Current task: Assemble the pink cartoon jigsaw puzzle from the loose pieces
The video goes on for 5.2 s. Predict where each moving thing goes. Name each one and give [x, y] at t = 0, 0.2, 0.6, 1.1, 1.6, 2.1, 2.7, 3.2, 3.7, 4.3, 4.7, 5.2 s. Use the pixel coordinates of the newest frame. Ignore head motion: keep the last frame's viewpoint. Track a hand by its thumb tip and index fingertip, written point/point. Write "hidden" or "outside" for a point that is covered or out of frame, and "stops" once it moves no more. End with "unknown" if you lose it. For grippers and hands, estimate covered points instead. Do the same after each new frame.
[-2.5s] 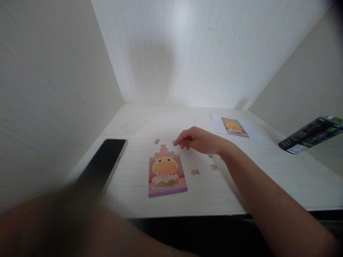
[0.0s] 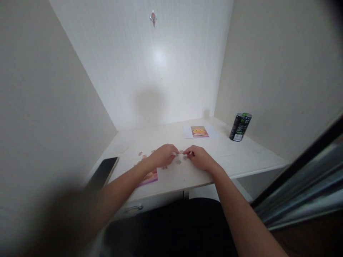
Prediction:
left hand: [175, 155]/[179, 155] [177, 155]/[180, 157] [179, 157]/[179, 155] [181, 157]/[180, 158] [180, 158]/[179, 158] [180, 158]/[180, 158] [180, 157]/[180, 159] [180, 157]/[180, 157] [151, 150]/[157, 148] [140, 158]/[143, 156] [140, 158]/[143, 157] [140, 159]/[140, 159]
right hand: [189, 155]/[184, 154] [185, 157]/[185, 155] [186, 158]/[184, 155] [186, 157]/[184, 156] [186, 159]/[181, 159] [185, 161]/[181, 160] [185, 158]/[182, 156] [184, 158]/[181, 159] [184, 160]/[182, 160] [185, 159]/[185, 155] [153, 145]/[152, 144] [148, 160]/[148, 163]

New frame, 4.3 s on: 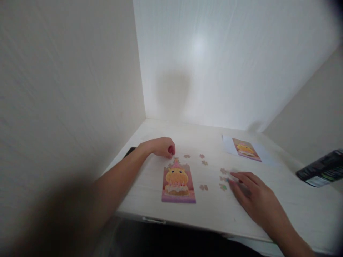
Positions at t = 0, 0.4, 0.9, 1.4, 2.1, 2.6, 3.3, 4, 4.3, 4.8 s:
small pinkish-tan jigsaw piece: [173, 156] [173, 157] [174, 159] [173, 160] [173, 159] [173, 158] [177, 150] [188, 151] stops
left hand: [170, 158]/[173, 155] [173, 160]/[175, 158] [174, 161]/[171, 160] [173, 160]/[171, 161] [174, 157]/[173, 160] [177, 158]/[175, 158] [180, 148]/[177, 147] [189, 150]/[188, 147] [189, 149]/[187, 149] [185, 152]/[188, 151]
right hand: [233, 183]/[231, 176] [198, 152]/[195, 150] [183, 166]/[180, 168] [183, 167]/[180, 168] [182, 169]/[179, 166] [182, 170]/[178, 163] [202, 143]/[200, 140] [188, 154]/[186, 151] [187, 155]/[186, 150] [188, 152]/[186, 149]

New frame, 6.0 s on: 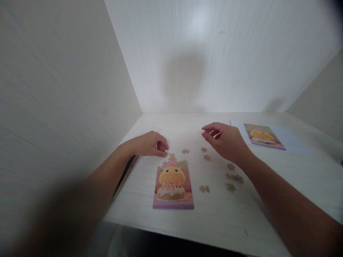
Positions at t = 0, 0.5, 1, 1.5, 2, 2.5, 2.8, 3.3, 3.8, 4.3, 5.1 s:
small pinkish-tan jigsaw piece: [204, 149] [204, 149] [205, 150] [184, 141] [163, 144] [158, 153] [158, 153] [159, 153] [159, 153] [159, 153] hidden
small tan jigsaw piece: [207, 158] [207, 158] [207, 158] [207, 158] [207, 158] [207, 158] [207, 158] [207, 158] [207, 158] [206, 157] [191, 151]
left hand: [166, 156]/[167, 152] [166, 154]/[166, 152] [170, 147]/[171, 142] [182, 148]/[181, 141] [166, 148]/[166, 146] [159, 153]/[158, 153] [159, 153]/[157, 153] [161, 154]/[158, 153] [165, 149]/[163, 150] [165, 147]/[163, 150] [190, 156]/[192, 151]
right hand: [205, 133]/[203, 131] [208, 137]/[205, 135] [206, 149]/[198, 145] [185, 141]/[189, 139] [179, 152]/[177, 150] [168, 163]/[165, 161] [169, 164]/[164, 160] [169, 164]/[164, 160] [212, 143]/[208, 143] [209, 158]/[203, 156] [194, 153]/[196, 141]

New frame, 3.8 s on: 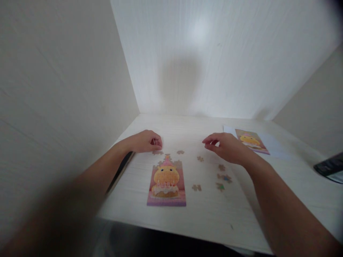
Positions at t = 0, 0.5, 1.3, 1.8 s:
small tan jigsaw piece: [200, 158] [200, 158] [186, 151] [185, 143]
left hand: [161, 149]/[159, 149] [162, 147]/[159, 150] [185, 156]/[188, 152] [185, 150]/[186, 142]
right hand: [206, 145]/[202, 145] [202, 159]/[197, 157] [189, 153]/[191, 143] [188, 145]/[187, 143]

